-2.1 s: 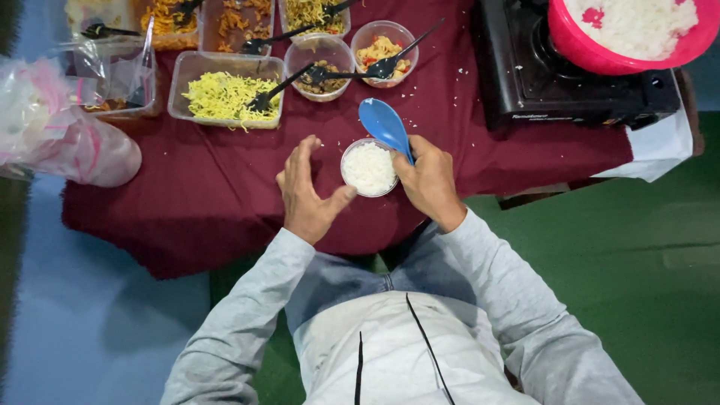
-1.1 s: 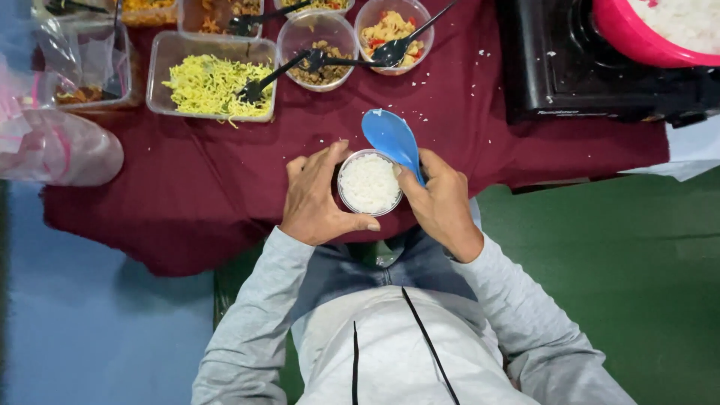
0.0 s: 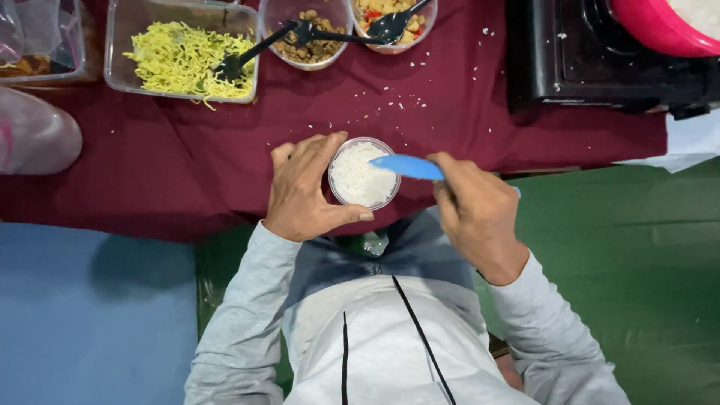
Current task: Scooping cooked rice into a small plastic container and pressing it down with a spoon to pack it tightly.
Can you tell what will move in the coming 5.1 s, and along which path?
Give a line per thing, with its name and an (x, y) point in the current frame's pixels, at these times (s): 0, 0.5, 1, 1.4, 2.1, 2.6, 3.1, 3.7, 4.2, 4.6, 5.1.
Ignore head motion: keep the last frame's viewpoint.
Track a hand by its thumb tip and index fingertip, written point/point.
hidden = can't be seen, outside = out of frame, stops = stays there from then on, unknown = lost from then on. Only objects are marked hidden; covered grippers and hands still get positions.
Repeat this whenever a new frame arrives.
blue plastic rice spoon: (425, 170) (380, 181) (388, 187) (380, 174) (375, 175) (403, 163) (389, 157) (384, 164) (382, 166) (371, 171) (374, 171)
right hand: (437, 176)/(430, 159) (400, 182)/(387, 166) (412, 185)/(398, 176) (406, 167)/(386, 156) (397, 174)/(377, 161) (416, 159)/(413, 154) (406, 136)/(407, 128) (403, 146)/(397, 140) (405, 149)/(399, 144) (389, 153)/(388, 153) (392, 155)/(390, 155)

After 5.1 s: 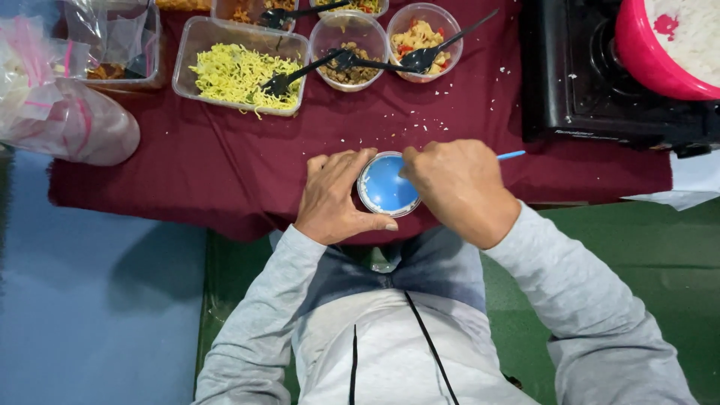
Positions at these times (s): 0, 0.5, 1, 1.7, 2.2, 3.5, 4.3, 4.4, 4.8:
blue plastic rice spoon: (399, 180) (412, 185) (414, 182) (402, 184) (407, 180) (412, 171) (409, 167) (408, 167) (404, 176)
small clear plastic cup of white rice: (389, 185) (391, 181) (392, 181) (393, 180) (397, 180) (397, 171) (395, 175) (393, 175) (386, 179)
left hand: (397, 228)/(373, 152) (397, 226)/(372, 149) (396, 227)/(372, 151) (397, 223)/(372, 153) (394, 218)/(372, 156) (390, 206)/(369, 151) (394, 224)/(366, 147) stops
right hand: (418, 167)/(416, 167) (428, 182)/(422, 163) (429, 176)/(432, 162) (418, 181)/(420, 163) (425, 177)/(426, 159) (423, 169)/(430, 156) (418, 167)/(425, 152) (417, 168)/(422, 154) (416, 175)/(416, 161)

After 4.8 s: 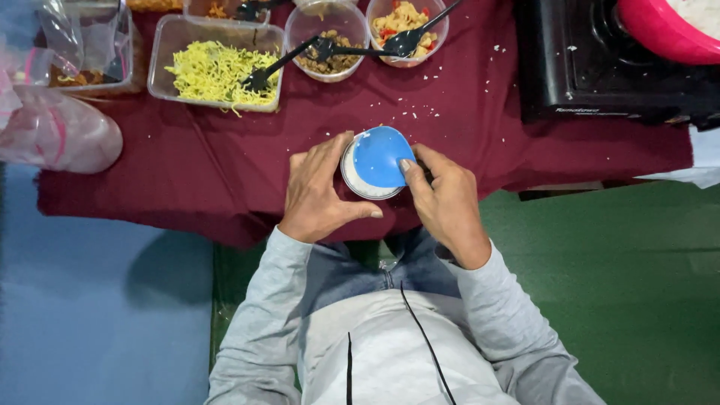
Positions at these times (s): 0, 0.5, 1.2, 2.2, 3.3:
blue plastic rice spoon: (394, 163) (391, 173) (409, 160) (395, 164) (389, 172)
right hand: (406, 161)/(406, 147) (405, 175)/(400, 160) (425, 153)/(429, 145) (411, 155)/(406, 140) (401, 171)/(407, 152)

